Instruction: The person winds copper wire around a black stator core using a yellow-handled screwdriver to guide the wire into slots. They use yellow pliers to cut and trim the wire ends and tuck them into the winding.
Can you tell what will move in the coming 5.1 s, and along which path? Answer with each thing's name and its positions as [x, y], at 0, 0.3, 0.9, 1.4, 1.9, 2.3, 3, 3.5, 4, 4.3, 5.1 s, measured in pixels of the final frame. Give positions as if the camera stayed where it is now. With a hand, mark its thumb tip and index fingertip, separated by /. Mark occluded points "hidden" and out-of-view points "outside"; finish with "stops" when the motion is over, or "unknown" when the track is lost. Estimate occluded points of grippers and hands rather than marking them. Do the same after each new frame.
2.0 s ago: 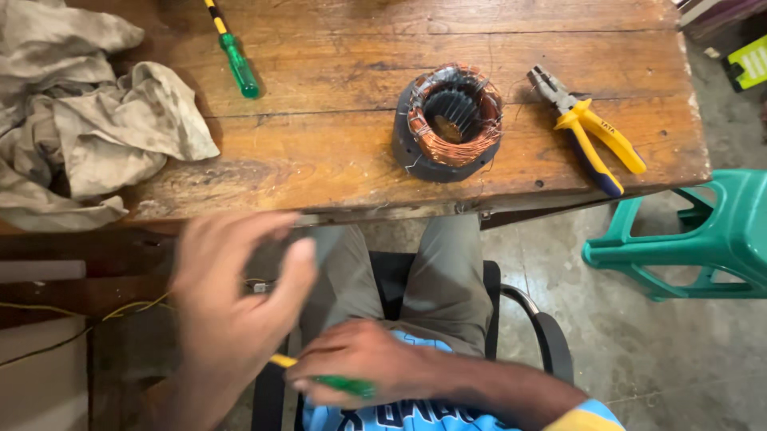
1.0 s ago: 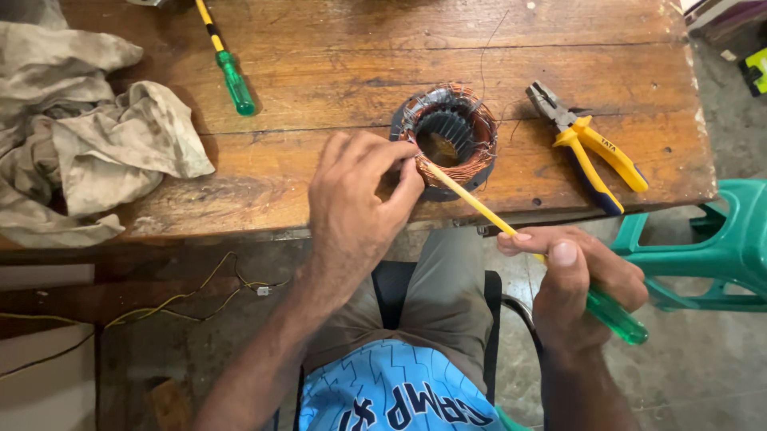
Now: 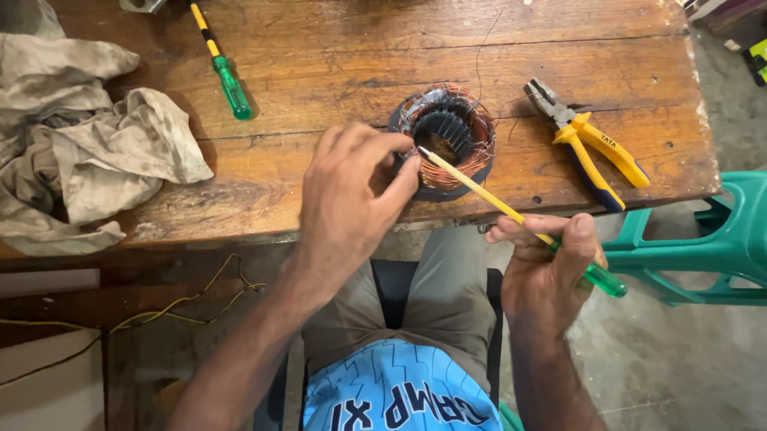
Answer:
long screwdriver with yellow shaft and green handle: [524, 223] [585, 254] [517, 237] [642, 140] [720, 150] [516, 211] [565, 243] [600, 265] [594, 256] [667, 284] [513, 271]
left hand: [413, 161]/[408, 146] [397, 174]/[378, 181] outside/[448, 17] [479, 15]/[433, 89] [427, 63]/[416, 109] [409, 34]/[440, 77] [233, 76]/[237, 94] [406, 185]/[396, 176] [346, 83]/[358, 104] [215, 134]/[220, 124] [399, 181]/[396, 164]
right hand: [585, 228]/[527, 230] [651, 276]/[590, 263] [550, 244]/[514, 236] [703, 164]/[620, 157] [728, 122]/[630, 138] [541, 206]/[504, 203] outside [615, 270]/[590, 246] [615, 262]/[589, 237] [678, 286]/[650, 260] [519, 267]/[498, 240]

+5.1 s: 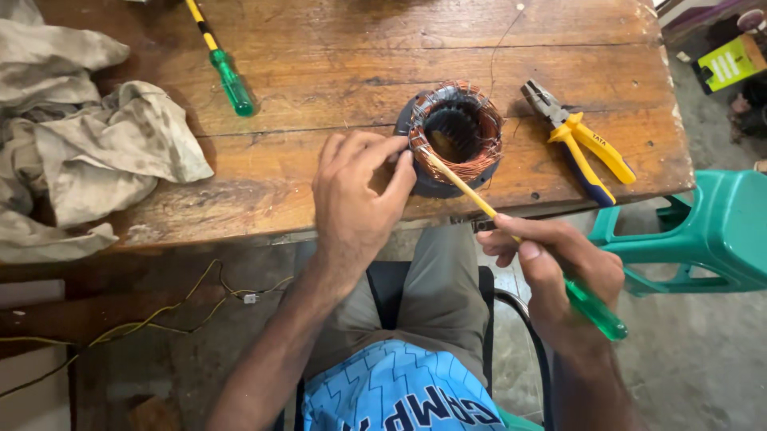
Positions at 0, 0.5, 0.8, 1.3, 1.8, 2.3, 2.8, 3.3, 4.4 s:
long screwdriver with yellow shaft and green handle: [525, 244] [600, 243] [524, 217] [548, 218] [624, 228] [688, 235] [743, 242] [742, 248] [695, 240]
left hand: [404, 162]/[400, 144] [398, 153]/[392, 138] [410, 149]/[406, 133] [354, 129]/[348, 118] [394, 150]/[391, 145] [373, 151]/[368, 128] [397, 139]/[390, 130] [378, 90]/[378, 74] [381, 106]/[382, 94]
right hand: [531, 240]/[508, 214] [552, 229]/[553, 208] [534, 244]/[538, 195] [541, 249]/[544, 203] outside [761, 300]/[736, 270] [740, 285]/[719, 258] [749, 290]/[721, 262] [691, 262]/[702, 228]

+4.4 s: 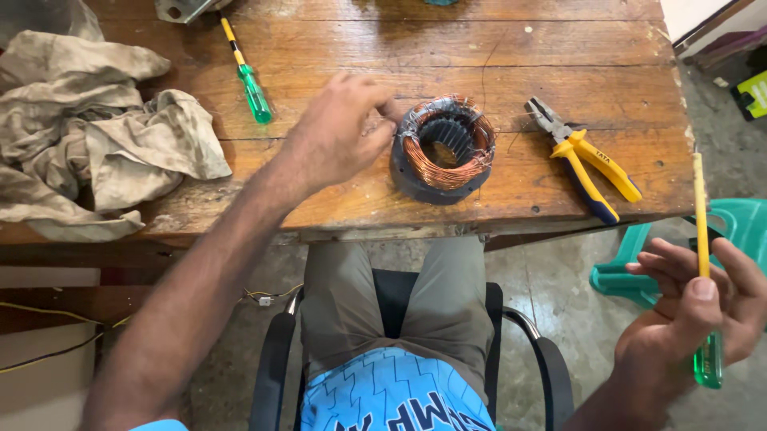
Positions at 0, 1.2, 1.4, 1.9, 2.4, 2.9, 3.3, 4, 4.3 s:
long screwdriver with yellow shaft and green handle: [703, 269] [477, 297] [483, 292] [575, 253] [561, 252] [498, 245] [519, 270] [488, 244] [614, 243]
black stator core with copper windings: [442, 150] [445, 149] [442, 147] [467, 133] [469, 135] [445, 155] [436, 159] stops
left hand: [389, 123]/[391, 113] [390, 187]/[414, 96] [376, 194]/[399, 104] [416, 220]/[413, 194] [384, 169]/[382, 157] [350, 158]/[349, 150] [400, 193]/[391, 173] [395, 198]/[387, 190] [389, 201]/[382, 179]
right hand: [697, 292]/[713, 258] [483, 293]/[476, 276] [489, 291]/[482, 274] [576, 246]/[580, 229] [563, 254]/[561, 237] [509, 251]/[498, 237] [528, 273]/[518, 257] [497, 246]/[490, 229] [627, 263]/[606, 245]

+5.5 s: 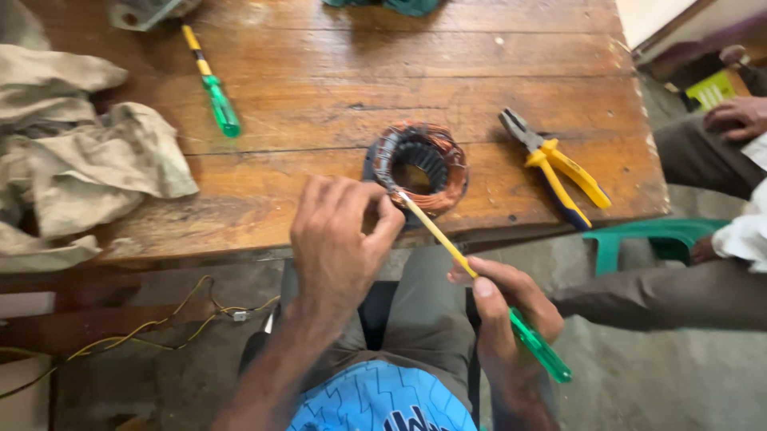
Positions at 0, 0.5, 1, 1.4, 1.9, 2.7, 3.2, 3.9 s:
long screwdriver with yellow shaft and green handle: [482, 285] [470, 281] [435, 278] [530, 296] [536, 290] [479, 302] [469, 306] [399, 327]
left hand: [388, 202]/[381, 196] [385, 197]/[373, 198] [328, 222]/[318, 203] [381, 211]/[374, 205] [387, 250]/[381, 234] [384, 229]/[374, 216] [374, 231]/[362, 215] [366, 244]/[354, 222]
right hand: [484, 281]/[477, 260] [474, 278]/[459, 256] [443, 282]/[421, 250] [538, 298]/[524, 263] [545, 295]/[529, 264] [473, 299]/[467, 276] [461, 301]/[455, 285] [397, 343]/[387, 328]

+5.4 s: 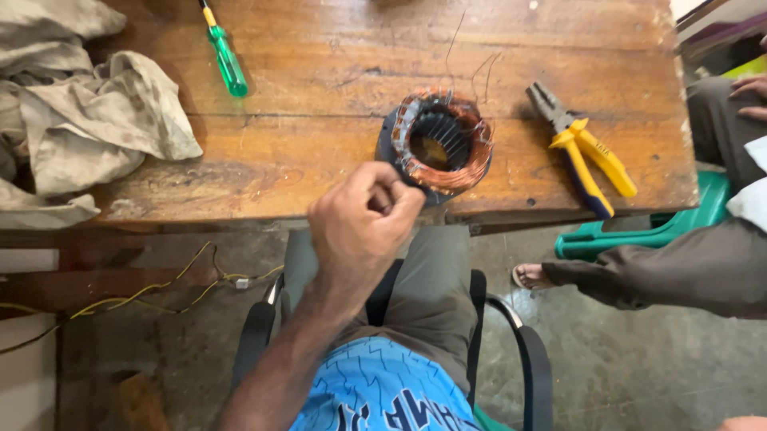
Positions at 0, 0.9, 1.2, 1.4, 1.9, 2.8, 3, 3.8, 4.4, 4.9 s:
long screwdriver with yellow shaft and green handle: hidden [517, 279] [511, 286] [515, 282] [509, 248] [434, 283] [470, 297] [510, 317] [483, 270] hidden
left hand: [404, 182]/[395, 182] [373, 220]/[362, 205] [372, 220]/[361, 205] [370, 222]/[359, 207] [357, 221]/[349, 205] [291, 174]/[279, 152] [407, 181]/[407, 154] [410, 166]/[399, 154] [344, 186]/[354, 198] [250, 227]/[250, 218]
right hand: [677, 266]/[685, 264] [491, 250]/[500, 244] [489, 259]/[492, 251] [488, 257]/[493, 246] [511, 244]/[502, 224] [415, 291]/[392, 287] [447, 293]/[438, 293] [504, 310]/[499, 286] [469, 259]/[453, 241] [302, 411]/[277, 369]

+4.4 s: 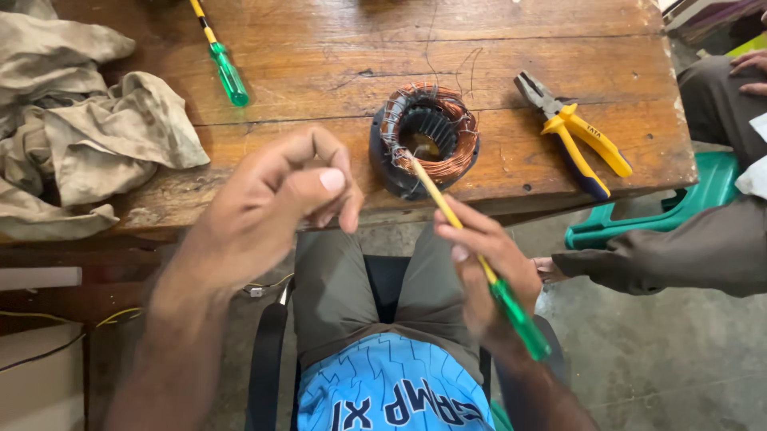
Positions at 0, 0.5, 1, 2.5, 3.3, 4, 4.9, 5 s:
long screwdriver with yellow shaft and green handle: [479, 256] hidden hidden [550, 281] [501, 268] [504, 268] [494, 222] [525, 216]
left hand: [337, 180]/[348, 191] [256, 228]/[256, 220] [263, 271]/[292, 269] [394, 174]/[387, 167] [394, 183]/[385, 159] [385, 148]/[380, 144] [395, 182]/[385, 175] [399, 182]/[387, 175]
right hand: [466, 247]/[449, 230] [303, 379]/[279, 343] outside [541, 268]/[558, 250] [491, 258]/[508, 234] [491, 255]/[508, 230] [494, 226]/[473, 197] [524, 223]/[509, 189]

